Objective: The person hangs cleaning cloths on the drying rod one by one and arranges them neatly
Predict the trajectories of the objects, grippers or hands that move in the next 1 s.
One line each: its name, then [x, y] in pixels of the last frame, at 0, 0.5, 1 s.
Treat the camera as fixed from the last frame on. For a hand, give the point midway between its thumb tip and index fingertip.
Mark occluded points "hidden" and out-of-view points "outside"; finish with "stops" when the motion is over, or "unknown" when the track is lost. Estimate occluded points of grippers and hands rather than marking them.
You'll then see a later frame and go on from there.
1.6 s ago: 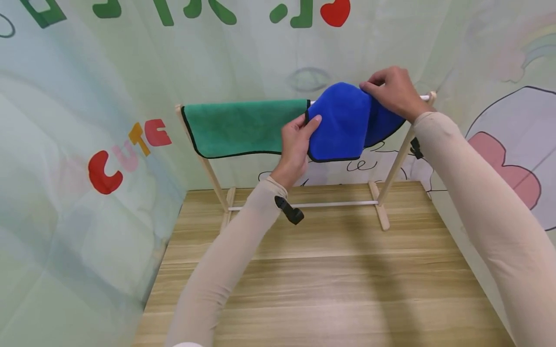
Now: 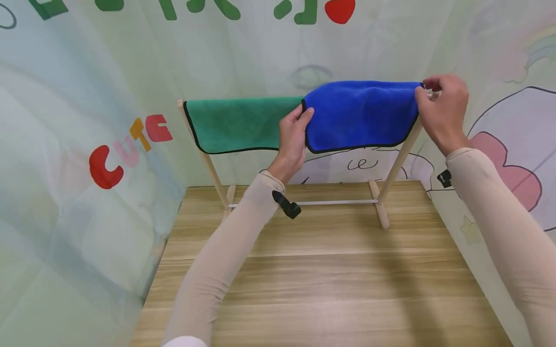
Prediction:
left hand: [300, 105] [303, 104] [299, 92]
right hand: [407, 87] [403, 102] [408, 93]

